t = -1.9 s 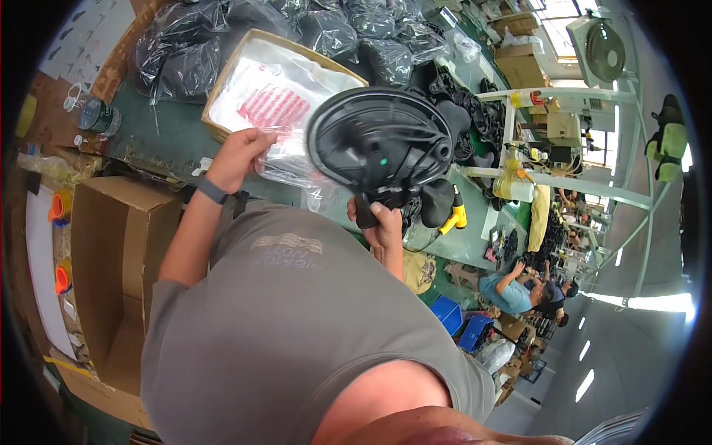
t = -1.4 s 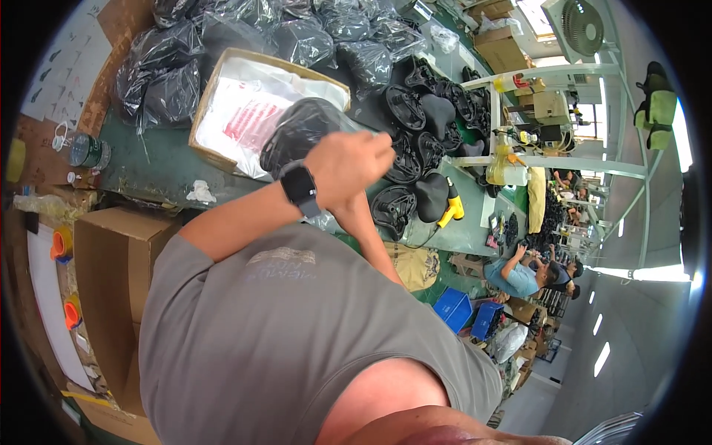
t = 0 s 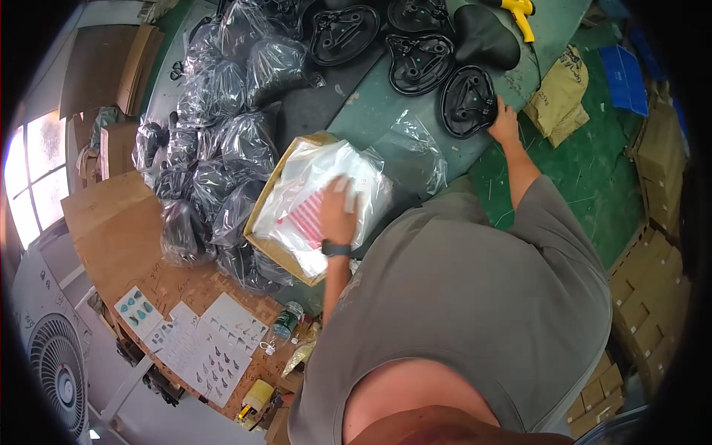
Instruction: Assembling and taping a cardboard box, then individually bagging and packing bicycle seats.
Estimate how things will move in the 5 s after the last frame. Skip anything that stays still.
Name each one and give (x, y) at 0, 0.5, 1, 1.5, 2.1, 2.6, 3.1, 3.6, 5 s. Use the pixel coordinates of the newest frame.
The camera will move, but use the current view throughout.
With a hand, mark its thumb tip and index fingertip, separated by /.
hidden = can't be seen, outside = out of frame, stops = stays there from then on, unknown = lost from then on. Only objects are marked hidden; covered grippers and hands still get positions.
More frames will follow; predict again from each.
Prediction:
black bicycle seat: (467, 101) (461, 143) (457, 148) (453, 163) (344, 183) (353, 186) (372, 187) (382, 137) (233, 217)
clear plastic bag: (323, 206) (330, 191) (361, 162) (342, 185) (349, 222) (342, 233) (356, 220) (362, 161) (231, 216)
black bicycle seat: (419, 62) (419, 62) (419, 62) (419, 62) (419, 62) (419, 62) (419, 62) (419, 62) (424, 119)
left hand: (356, 197)/(348, 178) (326, 221)/(309, 211) (401, 151)/(386, 151) (365, 174)/(363, 170) (345, 232)/(347, 223) (308, 242)/(318, 251) (402, 244)/(393, 236) (363, 235)/(355, 233) (365, 175)/(361, 181)
right hand: (491, 126)/(502, 96) (473, 169)/(492, 148) (459, 150)/(460, 154) (457, 187)/(452, 189) (389, 231)/(382, 230) (417, 255)/(414, 212) (408, 233)/(388, 207) (406, 202)/(400, 171) (418, 124)/(416, 100)

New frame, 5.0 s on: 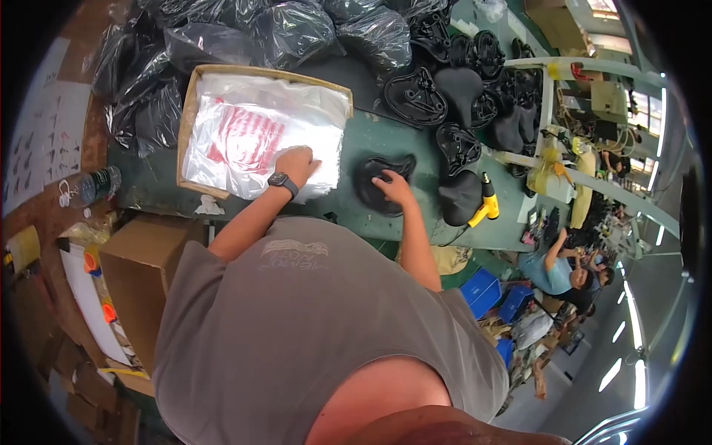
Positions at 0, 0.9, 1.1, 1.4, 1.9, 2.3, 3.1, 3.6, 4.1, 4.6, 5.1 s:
black bicycle seat: (383, 182) (344, 206) (344, 217) (355, 189) (243, 175) (293, 195) (128, 11) hidden hidden hidden hidden
clear plastic bag: (261, 139) (265, 144) (264, 140) (256, 139) (220, 209) (268, 212) outside hidden hidden hidden hidden
black bicycle seat: (459, 197) (459, 197) (459, 197) (459, 197) (459, 197) (459, 197) (459, 197) (459, 197) (429, 208) (387, 215) (397, 249)
clear plastic bag: hidden hidden hidden hidden hidden hidden hidden (274, 144) (274, 144) (267, 153) (261, 174)
left hand: (318, 162)/(308, 161) (297, 155)/(298, 156) (280, 145)/(287, 148) (278, 140)/(275, 149) (289, 215)/(297, 213) (259, 236)/(253, 233) unknown
right hand: (376, 180)/(391, 168) (354, 224)/(340, 229) (340, 246)/(342, 235) (337, 223)/(350, 204) (278, 212)/(287, 184) (308, 228)/(315, 205) (366, 228)/(378, 212) (445, 185)/(434, 195) (405, 218)/(415, 220) (377, 230)/(375, 229) (384, 266)/(374, 249)

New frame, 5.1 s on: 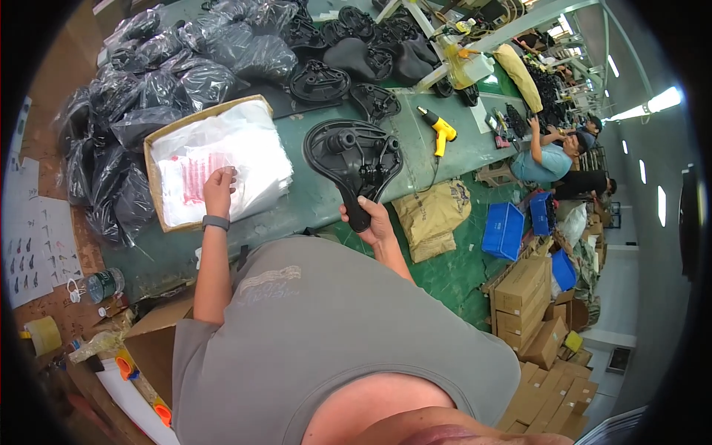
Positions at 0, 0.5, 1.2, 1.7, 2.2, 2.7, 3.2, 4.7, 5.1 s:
black bicycle seat: (354, 161) (252, 150) (271, 154) (274, 164) (300, 131) (257, 157) (127, 114) hidden hidden
clear plastic bag: (220, 172) (232, 190) (218, 195) (305, 156) (309, 112) (214, 174) (130, 105) hidden hidden
black bicycle seat: (376, 101) (376, 101) (376, 101) (376, 101) (376, 101) (376, 101) (376, 101) (348, 160) (338, 160)
left hand: (229, 168)/(234, 170) (238, 191)/(241, 185) (185, 147)/(185, 155) (294, 142)/(298, 128) (268, 152)/(266, 145) (255, 170)/(241, 162) (137, 116)/(143, 107) (248, 157)/(244, 170) (243, 154)/(235, 137)
right hand: (364, 196)/(348, 191) (271, 181)/(255, 187) (273, 196)/(279, 145) (272, 188)/(274, 144) (299, 173)/(304, 154) (285, 182)/(282, 164) (262, 209)/(252, 159) (348, 190)/(358, 177) (345, 190)/(339, 191)

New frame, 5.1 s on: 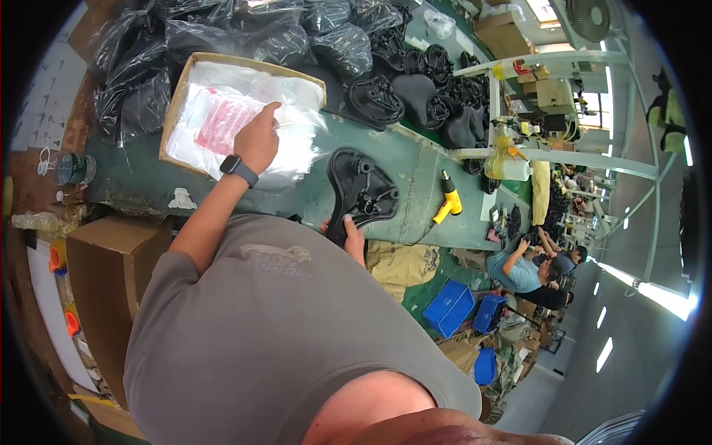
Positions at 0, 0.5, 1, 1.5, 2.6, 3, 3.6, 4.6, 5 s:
black bicycle seat: (360, 191) (300, 141) (297, 134) (228, 142) (260, 154) (231, 14) hidden hidden hidden
clear plastic bag: (258, 133) (245, 133) (211, 167) (193, 144) (266, 149) (228, 12) hidden hidden hidden
black bicycle seat: (415, 93) (415, 93) (415, 93) (415, 93) (415, 93) (415, 93) (415, 93) (399, 100) (375, 197)
black bicycle seat: (376, 100) (376, 100) (376, 100) (376, 100) (376, 100) (376, 100) (376, 100) (376, 100) (360, 125)
left hand: (277, 130)/(279, 109) (283, 99)/(276, 107) (248, 92)/(247, 97) (315, 170)/(315, 168) (329, 201)/(338, 177) (336, 251)/(342, 241) (363, 237)/(362, 246) (365, 132)/(360, 112) (353, 127)/(348, 106)
right hand: (346, 216)/(339, 212) (287, 178)/(320, 156) (293, 180)/(328, 150) (273, 194)/(283, 169) (312, 172)/(301, 163) (227, 133)/(225, 105) (352, 236)/(360, 230) (403, 122)/(411, 123) (397, 219)/(404, 213)

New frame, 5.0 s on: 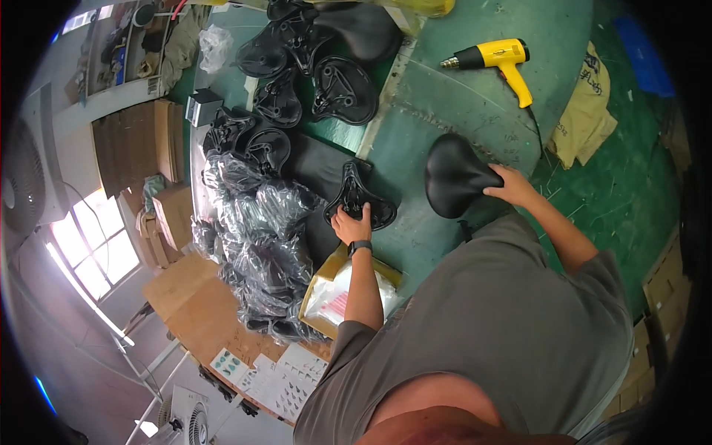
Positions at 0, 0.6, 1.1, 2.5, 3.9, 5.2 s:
black bicycle seat: (457, 176) (483, 189) stops
black bicycle seat: (360, 200) (427, 256) (423, 261) (423, 261) (423, 261) hidden
black bicycle seat: (345, 91) (332, 104) (407, 147) (427, 161) stops
black bicycle seat: (267, 150) (267, 150) (267, 150) (367, 234) stops
black bicycle seat: hidden hidden hidden (382, 197) (398, 195) (395, 200)
black bicycle seat: hidden hidden hidden hidden (486, 3) (483, 117)
left hand: (363, 207)/(339, 208) (433, 266)/(413, 264) (296, 182)/(277, 178) (371, 257)/(356, 258) (419, 204)/(377, 191) (420, 210)/(378, 196)
right hand: (486, 192)/(488, 163) (341, 113)/(339, 99) (433, 161)/(433, 154) (408, 216)/(398, 190) (497, 25)/(507, 18) outside

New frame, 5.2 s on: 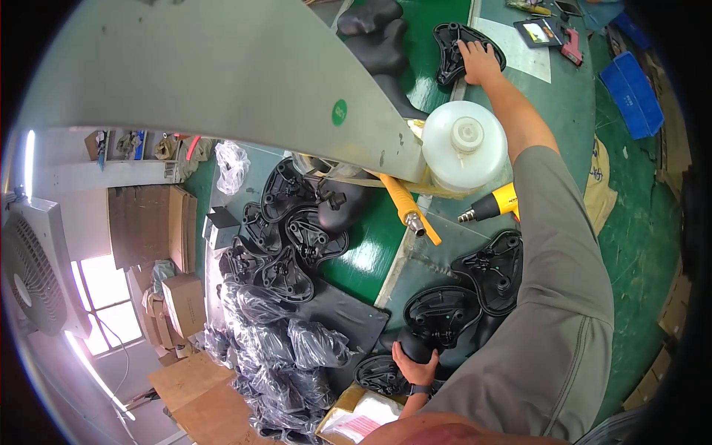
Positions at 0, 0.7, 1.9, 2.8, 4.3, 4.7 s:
black bicycle seat: (413, 345) (415, 339) (388, 436) (388, 433) outside outside
black bicycle seat: (465, 52) (512, 214) hidden hidden hidden hidden
clear plastic bag: hidden hidden (359, 442) (359, 442) outside outside
left hand: (435, 351)/(397, 343) (432, 341)/(396, 335) outside/(397, 441) (394, 398)/(393, 395) outside outside
right hand: (469, 72)/(459, 38) (510, 197)/(526, 185) outside/(411, 438) (412, 442)/(412, 435) outside outside

